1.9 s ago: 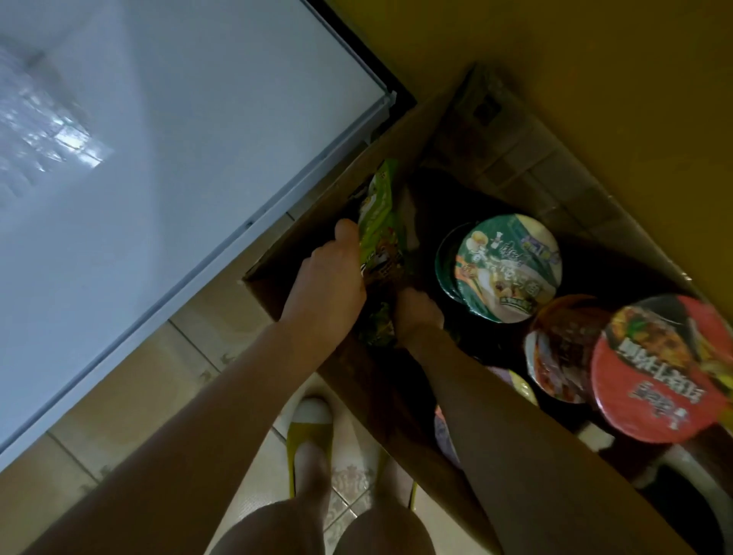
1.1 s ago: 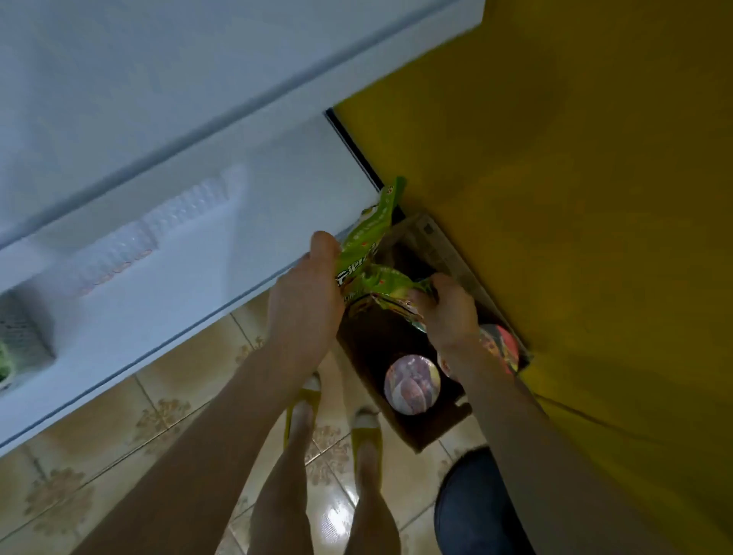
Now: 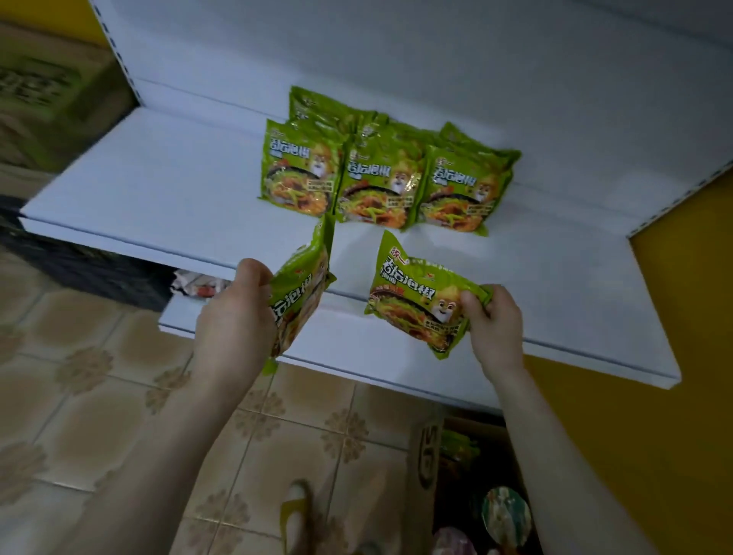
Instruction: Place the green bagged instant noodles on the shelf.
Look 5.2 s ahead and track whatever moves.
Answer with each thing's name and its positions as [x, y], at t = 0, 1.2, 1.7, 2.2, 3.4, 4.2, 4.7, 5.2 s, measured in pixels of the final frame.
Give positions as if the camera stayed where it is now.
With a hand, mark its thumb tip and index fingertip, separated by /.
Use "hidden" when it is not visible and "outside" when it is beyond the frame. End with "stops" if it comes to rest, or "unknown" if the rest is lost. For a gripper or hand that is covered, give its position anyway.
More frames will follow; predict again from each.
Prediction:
green noodle bag: [300, 288] [344, 240] [351, 238] [379, 242] [299, 184] [303, 193] stops
green noodle bag: [421, 295] [461, 209] [455, 208] [462, 204] stops
left hand: [257, 281]/[260, 278] [322, 224]/[323, 225] [329, 221]/[331, 222] [359, 208]/[357, 210] [290, 253]/[276, 262] [288, 255]/[278, 257] [300, 270]/[292, 265] [455, 371]/[441, 376]
right hand: [465, 292]/[468, 298] [500, 197]/[498, 205] [489, 194]/[489, 201] [419, 200]/[416, 185] [332, 175]/[330, 178] [334, 188]/[336, 196] [357, 207]/[359, 208] [522, 323]/[520, 321]

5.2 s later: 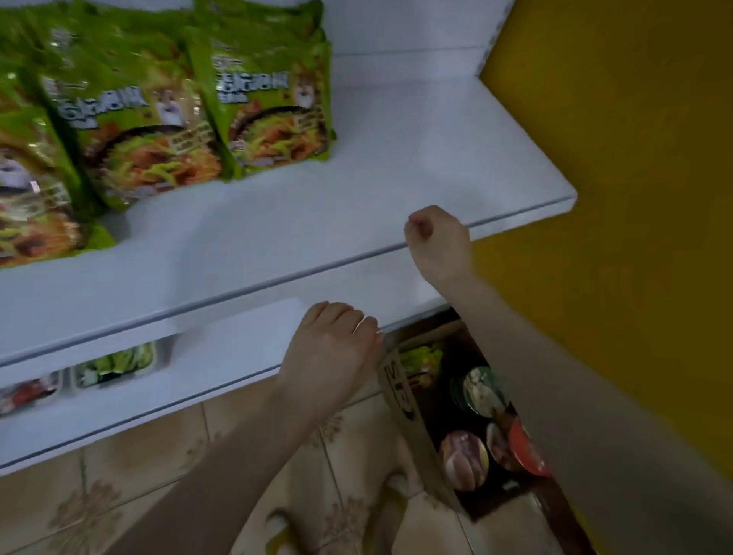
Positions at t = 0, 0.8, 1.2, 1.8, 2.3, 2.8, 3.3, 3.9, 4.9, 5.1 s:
green noodle bag: hidden [443, 347] [424, 351] [422, 352] [427, 355] [448, 344] [491, 330] [469, 341] outside outside
green noodle bag: [421, 365] [421, 365] [421, 365] [417, 374] [418, 380] [433, 372] [470, 361] [479, 372] [231, 245] [183, 170]
left hand: [369, 324]/[357, 338] [427, 366]/[424, 367] [408, 361]/[407, 355] [406, 359]/[405, 358] [410, 361]/[410, 353] [430, 348]/[431, 352] [464, 331]/[465, 331] [414, 343]/[401, 331] unknown
right hand: [414, 219]/[410, 218] [486, 352]/[484, 351] [438, 361]/[437, 352] [427, 363]/[427, 347] [435, 376]/[431, 367] [452, 363]/[446, 357] [495, 353]/[488, 349] [511, 348]/[508, 340] [293, 159]/[296, 148] [243, 95]/[241, 86]

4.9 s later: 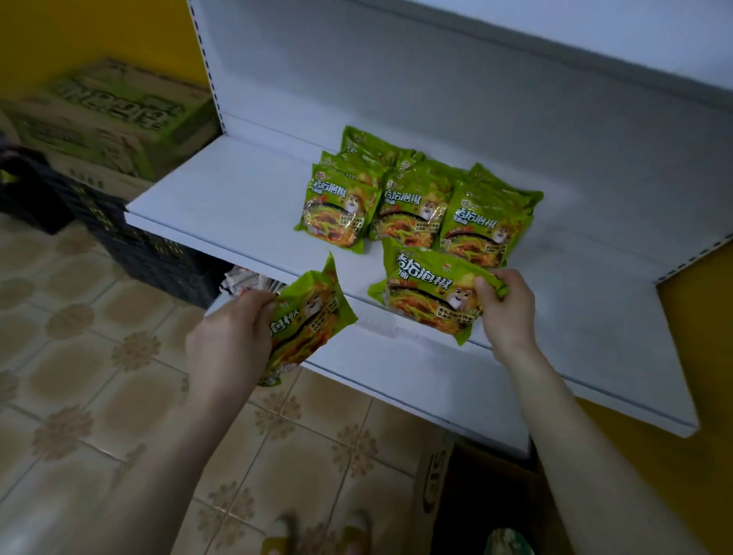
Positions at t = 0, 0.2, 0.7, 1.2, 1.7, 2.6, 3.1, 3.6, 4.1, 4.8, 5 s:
green noodle bag: [305, 320] [312, 316] [309, 309] [317, 303] [346, 293] [450, 284] [474, 255] stops
green noodle bag: [433, 289] [431, 251] [410, 231] stops
left hand: [266, 303]/[271, 301] [282, 291]/[286, 291] [285, 279]/[287, 279] [293, 269]/[296, 272] [321, 254]/[325, 257] [421, 268]/[409, 248] [428, 303]/[411, 280] [427, 303]/[411, 280] [428, 302]/[412, 279] [434, 306]/[419, 299] [464, 341]/[449, 350]
right hand: [480, 274]/[484, 270] [476, 237]/[477, 232] [443, 219]/[445, 216] [417, 228]/[429, 223] [428, 227]/[426, 228] [484, 273]/[495, 259] [495, 249]/[501, 248] [491, 256]/[494, 256] [494, 262]/[514, 263] [509, 279]/[508, 280] [521, 306]/[519, 306]

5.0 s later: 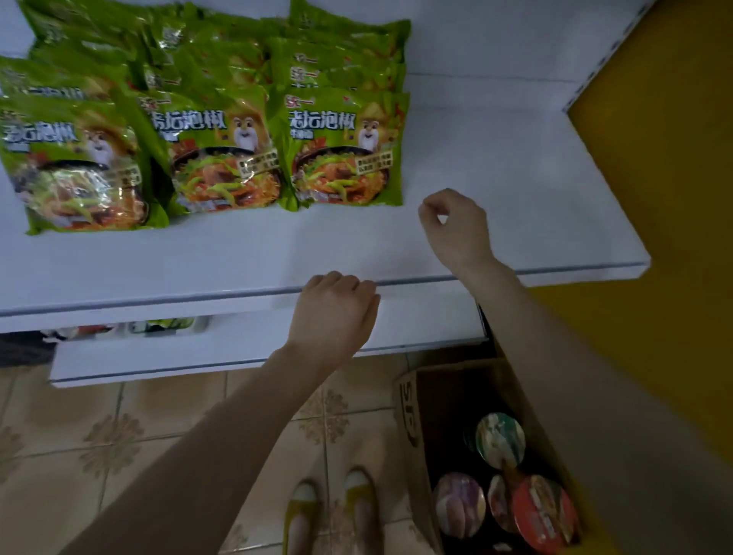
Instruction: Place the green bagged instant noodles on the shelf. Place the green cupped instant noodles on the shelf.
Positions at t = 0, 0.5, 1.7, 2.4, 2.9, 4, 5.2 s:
green noodle cup: [500, 441] [500, 441] [500, 441] [499, 432] [500, 396] [601, 418] hidden
green noodle cup: hidden hidden hidden hidden [484, 433] [494, 447] hidden
left hand: [369, 293]/[357, 310] [470, 460]/[462, 465] [499, 418]/[488, 417] [495, 415]/[488, 409] [493, 379]/[485, 374] [584, 387]/[556, 387] unknown
right hand: [427, 204]/[424, 205] [622, 419]/[615, 413] [496, 472]/[484, 471] [469, 455]/[465, 452] [481, 443]/[470, 451] [527, 459]/[532, 462] unknown

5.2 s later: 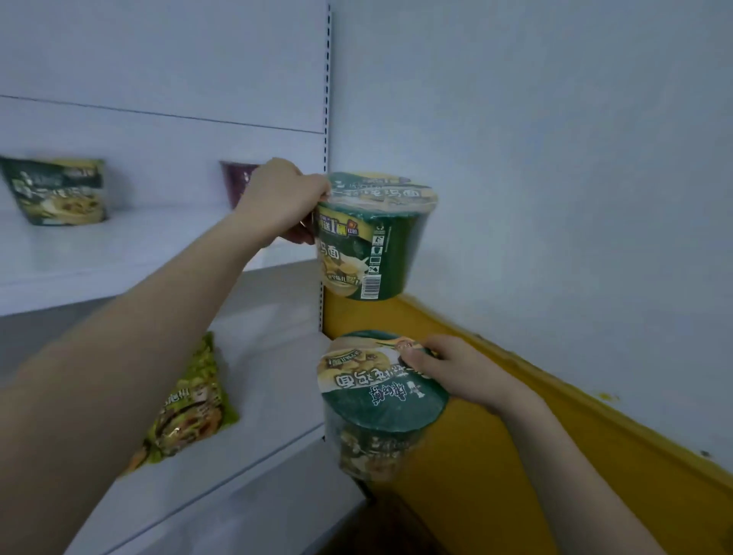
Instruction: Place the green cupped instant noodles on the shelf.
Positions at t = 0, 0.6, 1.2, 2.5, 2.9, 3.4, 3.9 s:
green noodle cup: [372, 235] [253, 91] [231, 88] [70, 93] [90, 117] [98, 120] [93, 122]
green noodle cup: [381, 400] [264, 212] [244, 179] [157, 184] [158, 185] [157, 184] [155, 181]
left hand: [323, 190]/[322, 212] [198, 38]/[204, 64] [180, 41]/[188, 64] outside/[10, 70] [28, 79]/[38, 99] [36, 87]/[48, 109] [15, 75]/[31, 96]
right hand: [399, 346]/[404, 362] [311, 179]/[317, 206] [276, 151]/[283, 175] [182, 166]/[194, 183] [186, 168]/[192, 183] [184, 167]/[190, 180] [183, 152]/[195, 170]

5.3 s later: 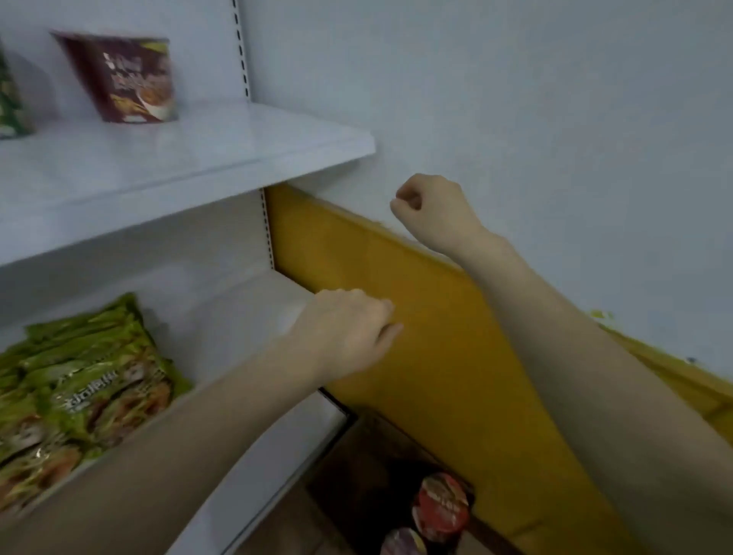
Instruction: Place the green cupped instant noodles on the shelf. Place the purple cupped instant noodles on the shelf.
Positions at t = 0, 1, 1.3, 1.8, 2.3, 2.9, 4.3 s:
purple noodle cup: [403, 544] [403, 544] [403, 544] [403, 544] [400, 536] [372, 492] [381, 456]
purple noodle cup: hidden hidden hidden hidden hidden outside [381, 520]
left hand: [410, 312]/[376, 328] [376, 504]/[364, 509] [387, 511]/[376, 515] [396, 544]/[383, 538] [387, 534]/[378, 531] [356, 484]/[345, 481] [365, 445]/[358, 444]
right hand: [397, 193]/[397, 193] [458, 483]/[460, 487] [446, 521]/[446, 524] [436, 549]/[434, 548] [430, 547]/[428, 551] [414, 554]/[419, 554] [401, 520]/[403, 521]

